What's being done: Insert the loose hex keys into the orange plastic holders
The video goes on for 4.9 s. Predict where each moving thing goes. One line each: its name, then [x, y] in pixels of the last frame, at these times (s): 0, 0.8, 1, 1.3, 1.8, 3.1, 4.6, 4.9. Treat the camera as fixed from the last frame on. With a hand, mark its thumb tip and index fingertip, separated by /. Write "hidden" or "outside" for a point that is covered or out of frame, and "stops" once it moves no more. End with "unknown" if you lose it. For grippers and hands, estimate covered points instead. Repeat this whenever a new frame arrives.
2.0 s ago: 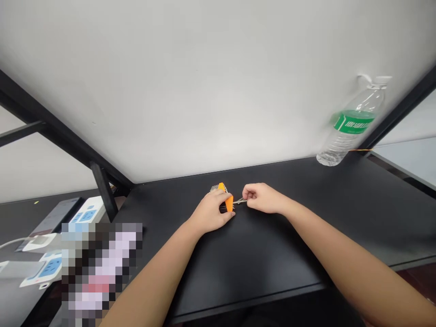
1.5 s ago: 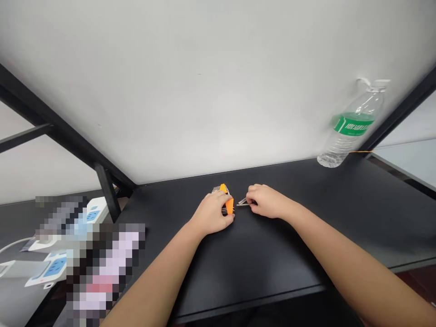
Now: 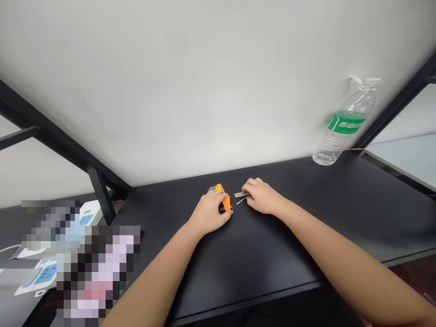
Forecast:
right hand: [251, 197]/[245, 196] [247, 195]/[239, 193] [239, 203]/[235, 207] [238, 205]/[236, 211] [239, 210]/[239, 213] [248, 191]/[248, 192] [251, 199]/[258, 206] [244, 198]/[242, 190]

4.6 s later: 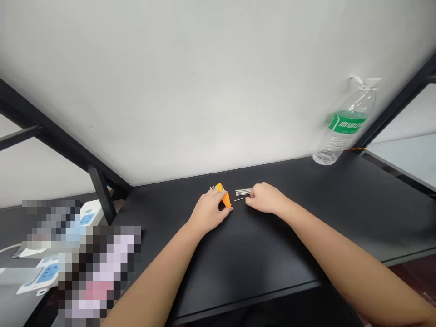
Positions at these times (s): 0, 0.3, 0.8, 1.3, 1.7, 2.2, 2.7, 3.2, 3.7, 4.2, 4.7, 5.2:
large silver hex key: hidden hidden hidden hidden hidden hidden hidden [250, 189] [236, 187] [233, 189] [232, 195] [226, 187]
left hand: [231, 207]/[228, 203] [232, 208]/[228, 204] [233, 207]/[231, 199] [233, 207]/[230, 197] [233, 207]/[232, 198] [230, 207]/[229, 197] [231, 207]/[230, 197] [231, 207]/[230, 198] [231, 204]/[229, 194] [232, 205]/[230, 195] [236, 210]/[233, 202] [231, 203]/[228, 190]
right hand: [250, 198]/[257, 206] [243, 197]/[241, 189] [246, 194]/[241, 188] [245, 194]/[239, 189] [239, 207]/[238, 209] [249, 191]/[252, 191] [251, 192]/[246, 187] [261, 192]/[261, 191] [248, 185]/[242, 189] [248, 186]/[240, 190] [248, 190]/[236, 194] [256, 185]/[252, 187]

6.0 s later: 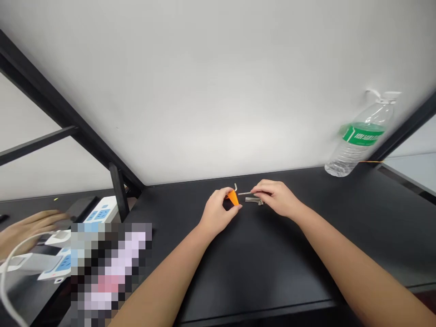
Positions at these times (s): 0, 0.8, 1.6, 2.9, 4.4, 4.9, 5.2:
orange hex key holder: [233, 197] [240, 205] [237, 201] [233, 199] [237, 204] [237, 202] [239, 206]
silver hex key: hidden hidden hidden hidden [255, 196] [248, 200] [248, 203]
left hand: [238, 205]/[234, 191] [246, 214]/[243, 197] [243, 210]/[239, 195] [240, 206]/[235, 192] [242, 208]/[245, 197] [243, 210]/[240, 189] [245, 215]/[244, 193]
right hand: [257, 192]/[251, 195] [250, 199]/[240, 197] [252, 198]/[249, 197] [255, 196]/[249, 200] [266, 201]/[263, 202] [258, 198]/[253, 204] [257, 202]/[250, 209]

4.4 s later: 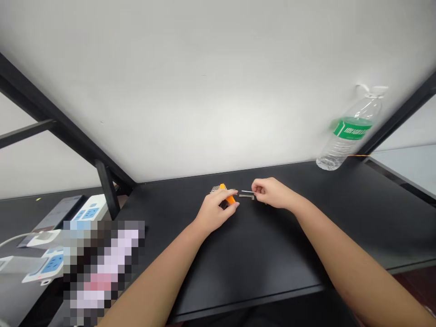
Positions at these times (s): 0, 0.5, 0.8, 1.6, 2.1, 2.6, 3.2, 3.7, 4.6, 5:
silver hex key: [248, 192] [241, 196] [241, 199] hidden hidden hidden hidden hidden hidden hidden
thin silver hex key: hidden hidden hidden hidden [259, 195] [240, 197] [240, 196] [237, 195] hidden hidden
left hand: [236, 204]/[238, 192] [236, 205]/[233, 185] [238, 210]/[237, 188] [237, 207]/[234, 186] [236, 206]/[233, 186] [236, 205]/[232, 185] [237, 207]/[235, 189] [236, 203]/[231, 186] [237, 204]/[233, 186] [237, 204]/[231, 182]
right hand: [259, 196]/[256, 197] [251, 194]/[246, 200] [250, 197]/[244, 204] [256, 193]/[255, 197] [266, 198]/[264, 198] [249, 197]/[247, 202] [243, 192]/[245, 191] [242, 194]/[240, 197] [258, 197]/[256, 201] [259, 199]/[257, 202]

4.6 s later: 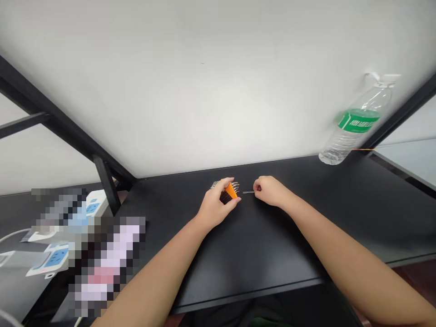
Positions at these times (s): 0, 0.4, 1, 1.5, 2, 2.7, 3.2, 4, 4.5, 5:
orange hex key holder: [231, 191] [231, 191] [230, 189] [230, 191] [237, 198] [225, 185] [226, 189] [232, 195] [230, 190] [232, 193]
tiny silver hex key: hidden hidden hidden hidden hidden [244, 191] [238, 195] [241, 199] [236, 195] [240, 196]
left hand: [238, 198]/[234, 180] [238, 198]/[232, 176] [236, 197]/[230, 176] [237, 198]/[231, 177] [242, 206]/[241, 185] [232, 192]/[225, 177] [232, 195]/[227, 179] [237, 202]/[236, 183] [236, 197]/[232, 180] [238, 202]/[236, 181]
right hand: [259, 191]/[256, 195] [260, 193]/[258, 196] [251, 193]/[248, 198] [250, 193]/[246, 198] [248, 196]/[244, 201] [249, 192]/[247, 192] [248, 200]/[247, 201] [245, 195]/[243, 201] [239, 194]/[238, 199] [245, 195]/[244, 197]

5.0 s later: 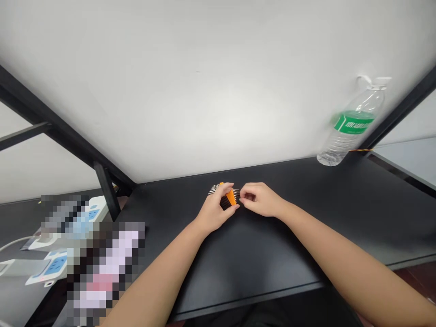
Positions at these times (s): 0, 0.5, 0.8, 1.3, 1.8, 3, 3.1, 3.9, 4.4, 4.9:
right hand: [244, 198]/[243, 201] [246, 203]/[240, 198] [251, 199]/[244, 191] [245, 197]/[244, 196] [252, 196]/[247, 194] [248, 198]/[243, 197] [251, 194]/[246, 193] [240, 204]/[237, 205] [247, 195]/[244, 192] [245, 199]/[239, 199]

